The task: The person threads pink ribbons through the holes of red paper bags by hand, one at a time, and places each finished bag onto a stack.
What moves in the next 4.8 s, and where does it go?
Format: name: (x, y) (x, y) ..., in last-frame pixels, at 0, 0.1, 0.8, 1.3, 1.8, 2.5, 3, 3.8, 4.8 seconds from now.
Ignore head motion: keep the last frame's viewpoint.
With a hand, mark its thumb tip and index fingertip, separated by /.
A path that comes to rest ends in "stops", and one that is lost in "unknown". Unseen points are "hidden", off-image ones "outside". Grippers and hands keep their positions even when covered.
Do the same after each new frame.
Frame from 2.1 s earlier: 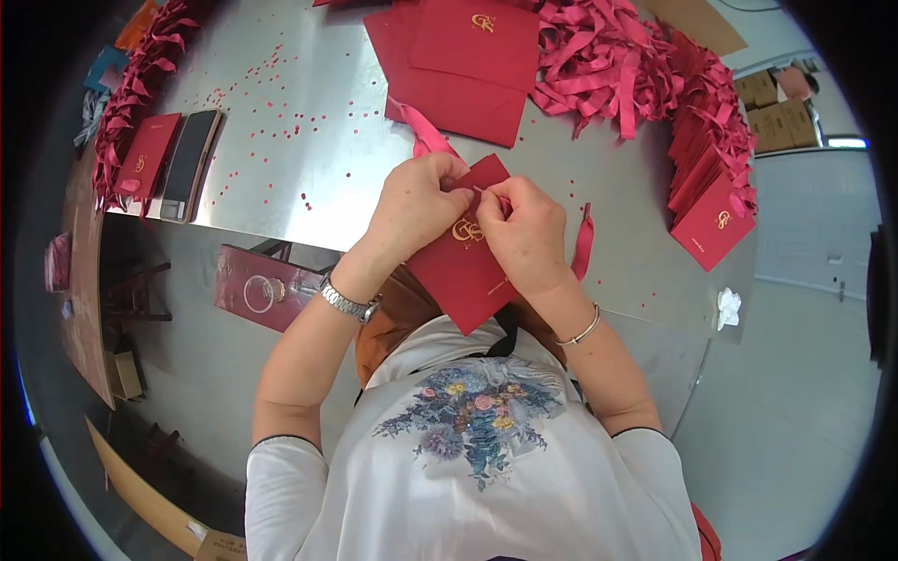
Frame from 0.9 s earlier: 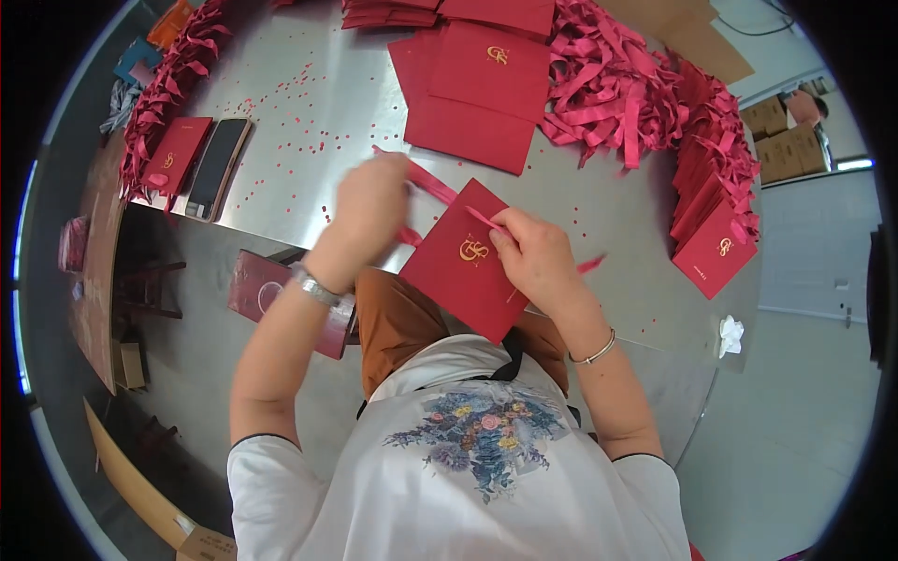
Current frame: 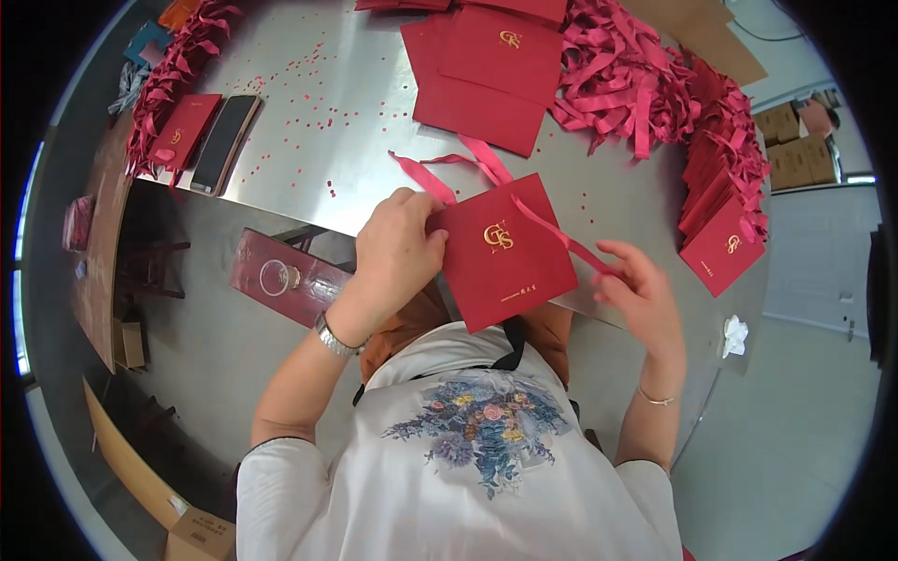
red paper bag with gold logo: (502, 250) (504, 248) (506, 255) (500, 259) (495, 258) (497, 250) (498, 250) (513, 231) (506, 239)
pink ribbon: (550, 230) (567, 236) (519, 214) (519, 213) (522, 211) (503, 182) (528, 196) (522, 212) (486, 227)
left hand: (438, 231)/(435, 205) (437, 226)/(434, 201) (462, 216)/(457, 199) (451, 222)/(454, 209) (452, 220)/(453, 209) (455, 217)/(455, 210) (456, 204)/(465, 201) (448, 222)/(451, 217) (430, 181)/(452, 167)
right hand: (608, 278)/(601, 246) (633, 298)/(623, 265) (488, 249)/(487, 229) (481, 235)/(485, 226) (478, 228)/(481, 228) (475, 227)/(479, 225) (468, 224)/(477, 210) (460, 255)/(468, 224) unknown

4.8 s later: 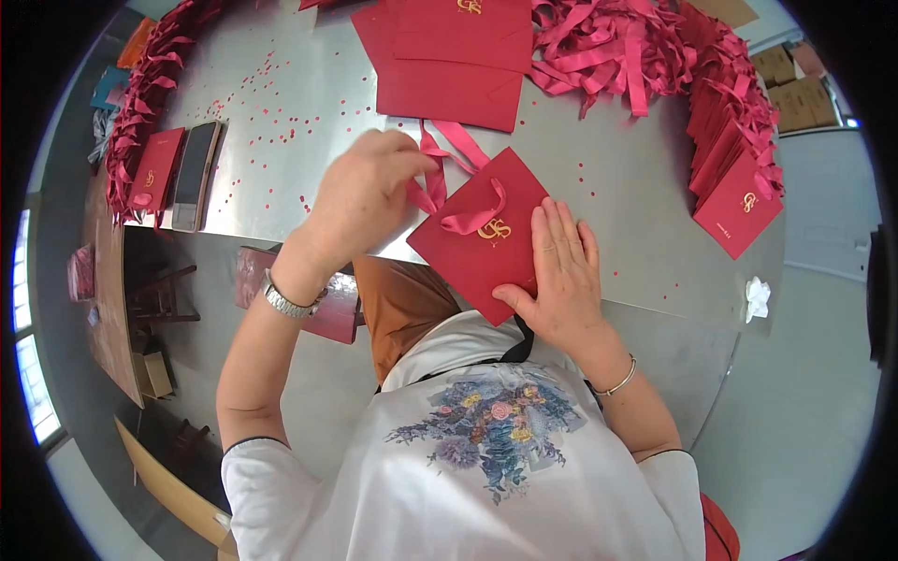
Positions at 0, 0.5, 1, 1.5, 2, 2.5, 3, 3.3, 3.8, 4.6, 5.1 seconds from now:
red paper bag with gold logo: (494, 234) (490, 240) (490, 240) (492, 235) (492, 234) (485, 234) (510, 244) (497, 250) (765, 246) (750, 172) (745, 190)
pink ribbon: (474, 219) (457, 222) (462, 215) (470, 197) (474, 195) (460, 196) (483, 199) (466, 214) (774, 228) (773, 160) (774, 170)
left hand: (405, 179)/(426, 159) (410, 201)/(423, 194) (416, 214)/(427, 200) (396, 166)/(404, 162) (441, 204)/(445, 170) (417, 143)/(427, 135) (372, 220)/(357, 188) (401, 261)/(385, 234) (516, 287)/(528, 268) (498, 292)/(517, 292) (491, 303)/(512, 298)

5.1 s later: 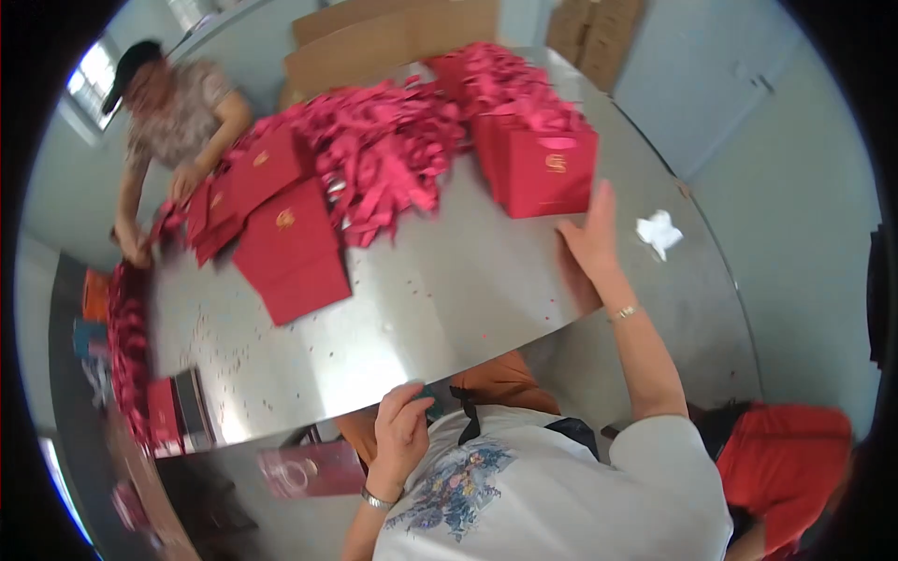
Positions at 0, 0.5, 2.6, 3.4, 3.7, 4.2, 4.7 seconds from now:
red paper bag with gold logo: (290, 231) (290, 231) (399, 330) (399, 326) (400, 328) (401, 323) (380, 329)
left hand: (423, 408)/(430, 398) (388, 395)/(389, 382) (377, 319)/(356, 304) (376, 316)/(357, 302) (375, 316)/(357, 302) (375, 316)/(359, 303) (354, 320)/(341, 308)
right hand: (569, 223)/(609, 183) (380, 253)/(378, 219) (684, 369)/(644, 372) (608, 352)/(558, 371) (557, 369)/(511, 385) (479, 407)/(454, 420) (441, 274)/(434, 266)

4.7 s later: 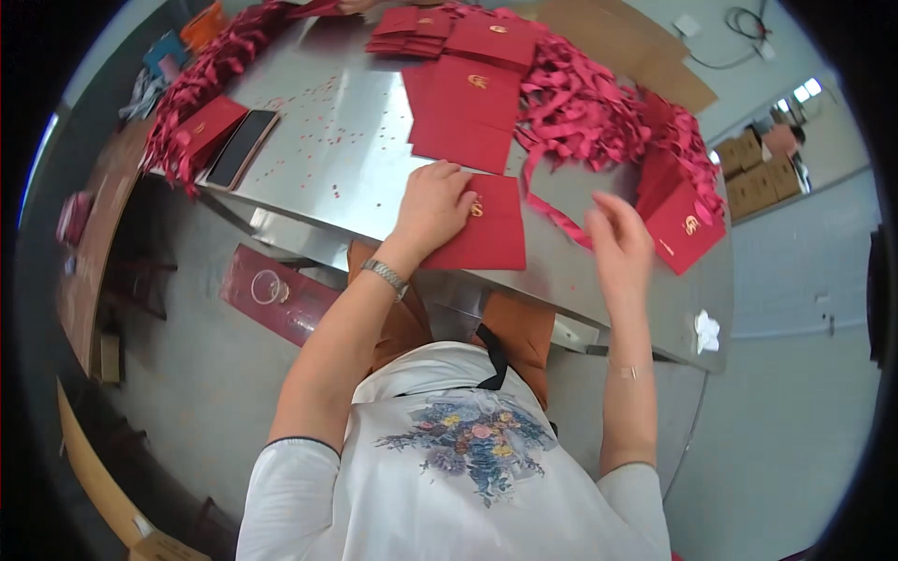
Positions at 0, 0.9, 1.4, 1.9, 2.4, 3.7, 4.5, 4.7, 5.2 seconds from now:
red paper bag with gold logo: (474, 222) (470, 211) (474, 212) (471, 213) (475, 221) (464, 240) (481, 241) (460, 249) (464, 258)
pink ribbon: (547, 210) (572, 216) (578, 232) (580, 239) (561, 256) (575, 268) (606, 271) (573, 285) (558, 285)
left hand: (472, 194)/(468, 177) (463, 173)/(460, 161) (461, 174)/(461, 165) (460, 175)/(461, 168) (474, 192)/(466, 173) (476, 199)/(484, 193) (481, 197)/(490, 189) (464, 193)/(471, 192) (459, 186)/(453, 191)
right hand: (600, 210)/(592, 202) (547, 194)/(543, 188) (553, 204)/(551, 204) (549, 212)/(553, 205) (533, 191)/(538, 190) (490, 207)/(495, 200) (496, 196)/(505, 192) (478, 206)/(486, 198) (471, 227)/(486, 208)

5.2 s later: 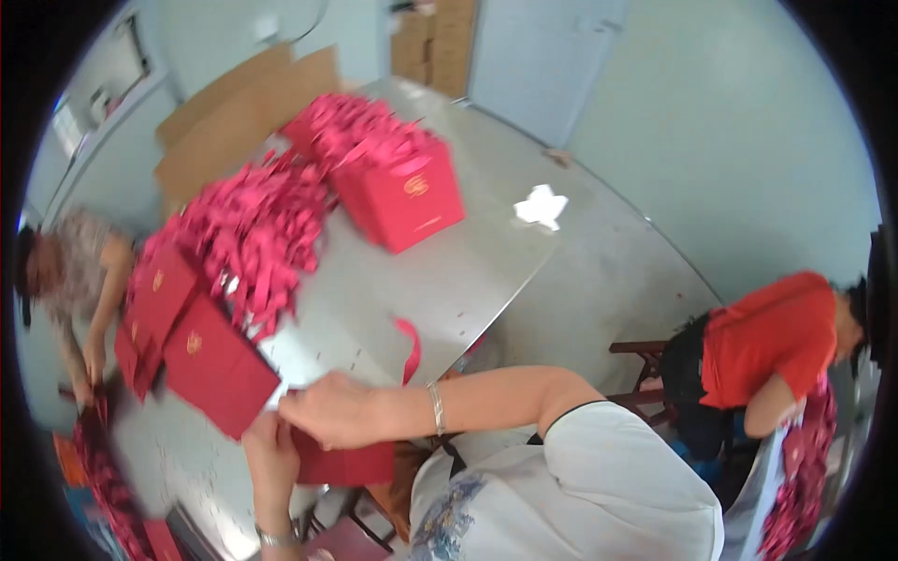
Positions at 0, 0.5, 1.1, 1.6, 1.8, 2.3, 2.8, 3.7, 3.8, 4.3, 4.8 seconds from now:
red paper bag with gold logo: (341, 446) (358, 435) (344, 422) (336, 415) (341, 416) (341, 433) (341, 435) (337, 435) (338, 435) (334, 440) (323, 425)
pink ribbon: (411, 353) (350, 381) (368, 361) (365, 344) (340, 378) (341, 427) (358, 435) (358, 432) (359, 431) (358, 423) (310, 377)
left hand: (278, 417)/(281, 423) (317, 449)/(307, 437) (296, 433)/(294, 436) (291, 430)/(288, 428) (297, 436)/(291, 428) (298, 439)/(297, 431) (297, 439)/(295, 432) (297, 439)/(293, 429) (297, 438)/(293, 429) (295, 441)/(291, 435) (283, 429)/(289, 423)
right hand: (316, 428)/(304, 408) (336, 393)/(329, 381) (394, 363)/(374, 345) (432, 330)/(414, 319) (364, 365)/(353, 367) (314, 424)/(314, 420) (316, 432)/(324, 432) (315, 431)/(321, 429) (315, 431)/(321, 428) (305, 425)/(314, 417) (300, 430)/(310, 425)

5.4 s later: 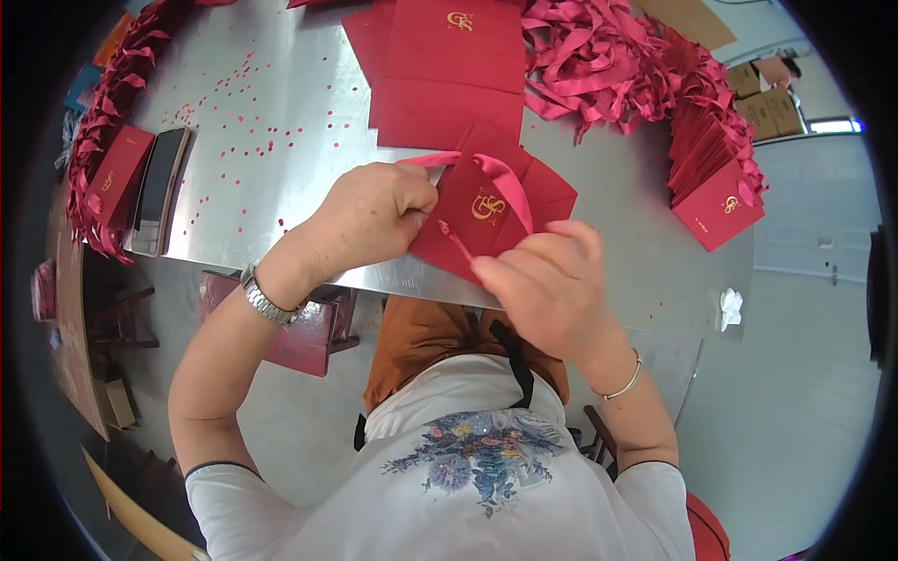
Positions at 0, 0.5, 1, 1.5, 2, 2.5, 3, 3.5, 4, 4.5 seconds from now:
red paper bag with gold logo: (491, 213) (491, 215) (491, 218) (487, 218) (489, 218) (489, 218) (489, 219) (535, 218) (506, 237) (493, 248)
pink ribbon: (505, 182) (485, 189) (481, 190) (443, 192) (445, 191) (446, 191) (442, 191) (464, 141) (389, 150) (404, 145)
pink ribbon: hidden hidden hidden hidden hidden hidden (571, 112) (571, 112) (537, 93) (577, 145)
left hand: (413, 219)/(416, 218) (333, 185)/(337, 178) (410, 161)/(421, 156) (352, 124)/(357, 122) (360, 204)/(360, 197) (374, 180)/(381, 163) (431, 188)/(421, 174) (462, 213)/(491, 198) (493, 186)/(485, 160) (492, 195)/(484, 171)
right hand: (501, 277)/(499, 242) (495, 275)/(546, 183) (494, 274)/(514, 192) (494, 273)/(493, 215) (495, 273)/(494, 215) (492, 271)/(500, 209) (539, 208)/(557, 178) (485, 311)/(489, 277) (537, 115)/(536, 103) (524, 198)/(528, 193)

